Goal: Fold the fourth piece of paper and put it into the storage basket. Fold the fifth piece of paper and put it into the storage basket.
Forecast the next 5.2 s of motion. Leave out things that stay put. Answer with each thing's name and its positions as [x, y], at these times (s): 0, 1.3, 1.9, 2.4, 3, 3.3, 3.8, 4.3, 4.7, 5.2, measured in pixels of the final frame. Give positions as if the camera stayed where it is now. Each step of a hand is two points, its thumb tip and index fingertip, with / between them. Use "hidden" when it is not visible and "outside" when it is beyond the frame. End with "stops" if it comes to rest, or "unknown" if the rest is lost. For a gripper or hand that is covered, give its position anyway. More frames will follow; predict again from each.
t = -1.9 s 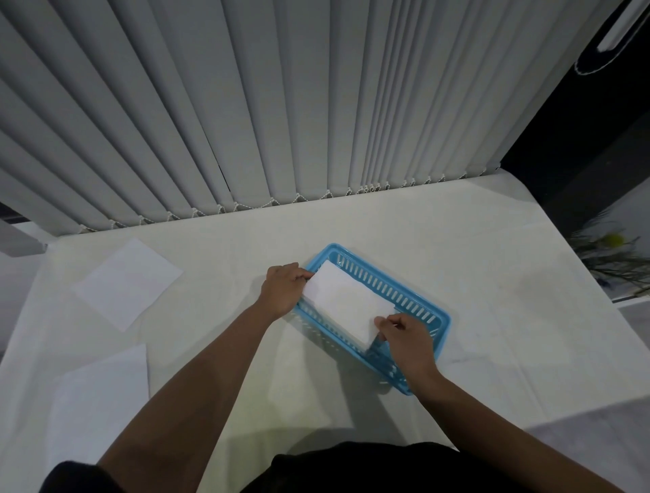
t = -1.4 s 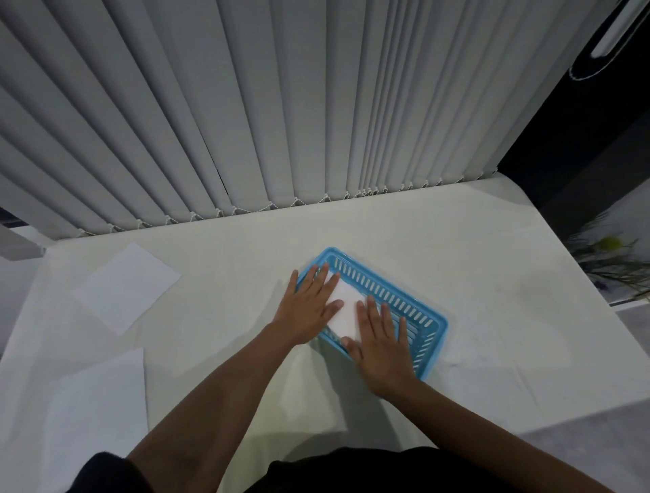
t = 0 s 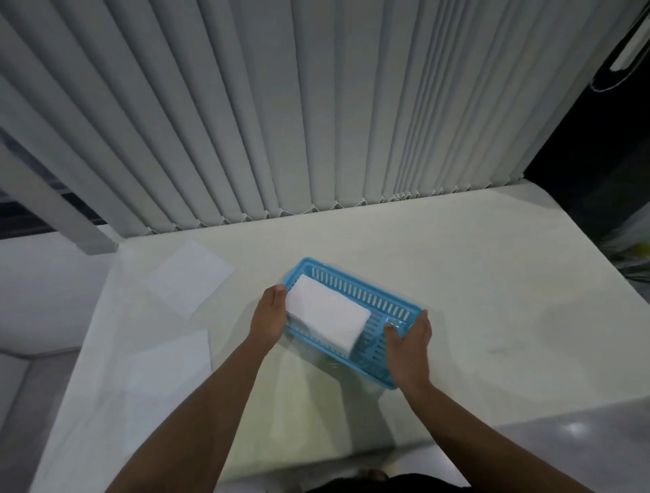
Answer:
blue plastic basket: [350, 322] [281, 329] stops
white paper sheet: [327, 311] [234, 322] stops
white paper sheet: [168, 384] [168, 384] [173, 384] [173, 394] [171, 404] [166, 413] [182, 409] [184, 400] [160, 336] [215, 318]
left hand: [279, 284]/[284, 289] [145, 352]/[141, 336] [143, 367]/[135, 339] [132, 362]/[140, 359] [143, 414]/[148, 393] [125, 440]/[136, 416] [154, 391]/[157, 378] [160, 387]/[156, 384] [153, 334]/[154, 317] [192, 310]/[205, 306]
right hand: [387, 321]/[420, 307] [194, 342]/[210, 298] [191, 352]/[185, 320] [187, 352]/[190, 343] [189, 382]/[195, 380] [205, 406]/[206, 405] [201, 412]/[209, 390] [205, 397]/[206, 369] [165, 365]/[186, 375] [230, 337]/[231, 343]

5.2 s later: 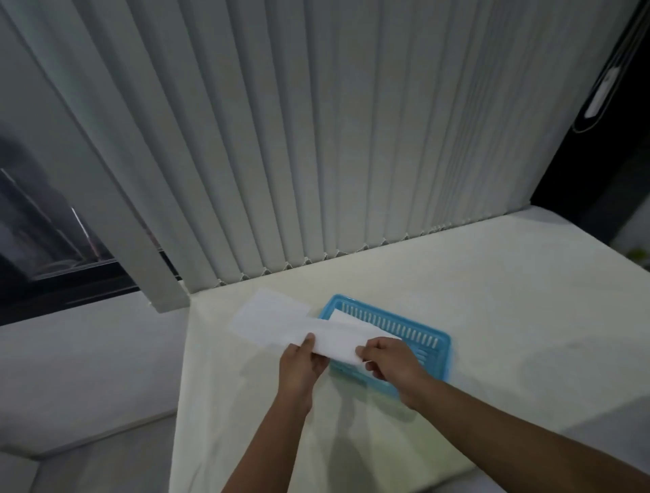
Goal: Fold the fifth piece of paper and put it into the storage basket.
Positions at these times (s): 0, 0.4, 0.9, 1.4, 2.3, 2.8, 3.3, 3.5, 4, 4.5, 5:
white paper sheet: [335, 340] [358, 337] [365, 341] [366, 340] [365, 338] [365, 340] [364, 340] [364, 340] [365, 340] [364, 342] [352, 340]
left hand: [312, 336]/[317, 333] [313, 324]/[318, 323] [312, 323]/[316, 318] [314, 325]/[314, 326] [328, 321]/[327, 319] [325, 327]/[325, 325] [326, 330]/[326, 328] [326, 332]/[325, 330] [329, 334]/[321, 331] [327, 335]/[322, 331] [313, 339]/[316, 345]
right hand: [358, 353]/[365, 356] [388, 356]/[393, 361] [399, 359]/[400, 363] [400, 358]/[402, 362] [393, 350]/[396, 356] [394, 363]/[398, 374] [390, 366]/[393, 376] [391, 368]/[393, 378] [400, 370]/[394, 375] [402, 363]/[396, 360] [370, 366]/[363, 337]

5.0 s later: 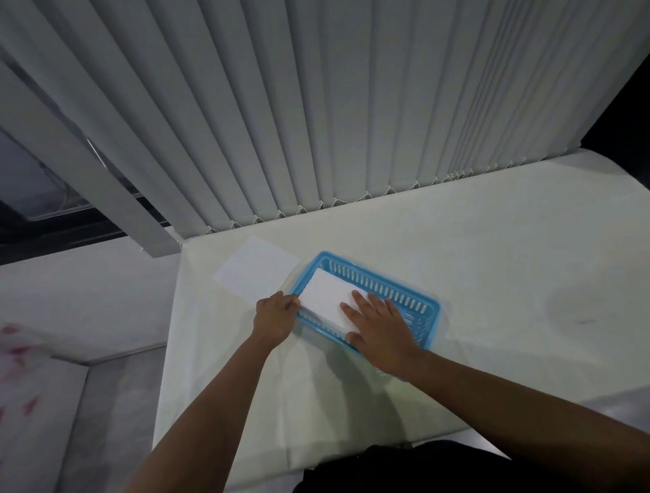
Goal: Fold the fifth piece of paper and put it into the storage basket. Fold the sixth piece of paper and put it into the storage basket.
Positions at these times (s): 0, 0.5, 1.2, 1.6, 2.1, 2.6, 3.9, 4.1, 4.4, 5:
white paper sheet: [255, 269] [255, 269] [255, 269] [255, 269] [256, 272] [264, 275] [270, 279] [273, 280] [273, 283] [268, 275]
left hand: [292, 298]/[298, 302] [292, 296]/[295, 311] [312, 298]/[315, 275] [307, 296]/[309, 272] [229, 278]/[216, 263] [228, 263]/[224, 256] [240, 270]/[243, 273] [245, 274]/[242, 268] [246, 279]/[249, 282] [253, 278]/[252, 283]
right hand: [347, 331]/[344, 299] [340, 332]/[340, 306] [335, 316]/[352, 287] [327, 312]/[354, 279] [271, 261]/[279, 244] [284, 260]/[290, 255] [294, 265]/[282, 265] [297, 267]/[284, 268] [289, 256]/[283, 261] [291, 268]/[285, 269]

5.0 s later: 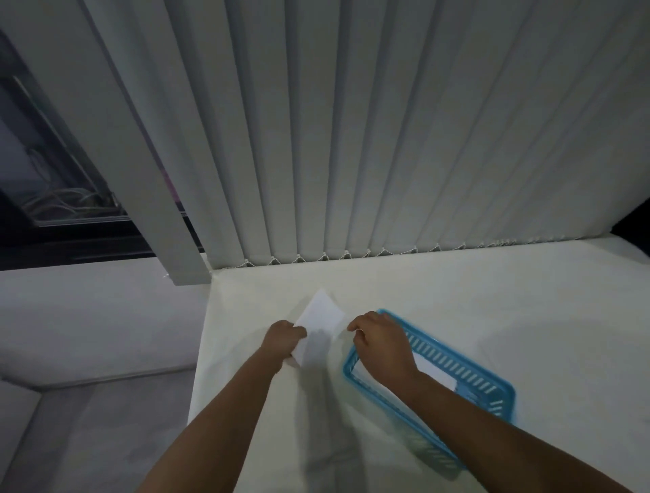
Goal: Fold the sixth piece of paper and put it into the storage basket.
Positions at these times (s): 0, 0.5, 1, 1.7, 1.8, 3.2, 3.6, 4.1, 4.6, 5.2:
white paper sheet: [318, 328] [327, 328] [369, 333] [412, 377] [413, 378] [407, 375] [405, 374] [406, 374] [403, 372] [410, 378]
left hand: [308, 332]/[304, 338] [333, 330]/[332, 317] [378, 339]/[377, 330] [354, 329]/[361, 329] [359, 335]/[367, 340] [356, 343]/[369, 343] [357, 343]/[369, 342] [360, 341]/[372, 336] [389, 368]/[374, 355] [381, 359]/[375, 329]
right hand: [360, 330]/[349, 329] [353, 343]/[347, 358] [401, 353]/[401, 359] [440, 403]/[448, 415] [442, 403]/[450, 416] [450, 399]/[447, 402] [449, 397]/[446, 405] [451, 400]/[447, 411] [406, 395]/[421, 356] [432, 406]/[456, 371]

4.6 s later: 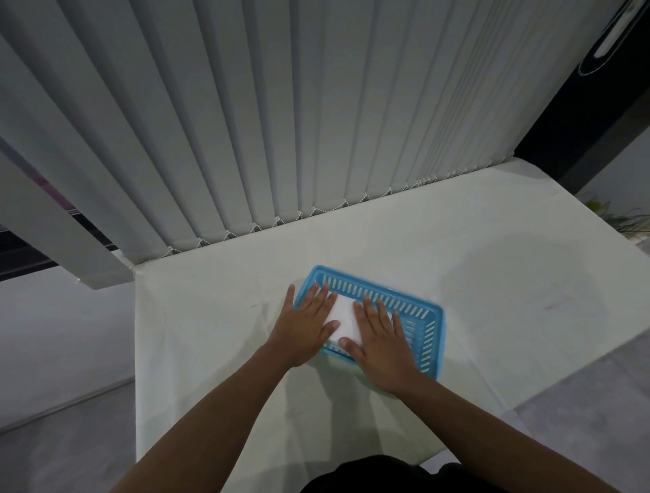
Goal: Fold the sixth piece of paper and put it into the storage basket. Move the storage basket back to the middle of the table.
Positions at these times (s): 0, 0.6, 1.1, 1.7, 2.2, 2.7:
blue plastic basket: [368, 323] [368, 323] [371, 325] [456, 258] [499, 204] [497, 184]
white paper sheet: [343, 318] [349, 322] [355, 321] [446, 259] [493, 205] [492, 186]
left hand: [330, 318]/[318, 310] [321, 312]/[313, 286] [330, 289]/[308, 276] [419, 239]/[388, 234] [480, 181]/[442, 193] [475, 166]/[464, 179]
right hand: [346, 338]/[358, 300] [370, 341]/[390, 305] [411, 328]/[433, 324] [501, 245]/[514, 238] [532, 181]/[532, 182] [523, 161]/[524, 165]

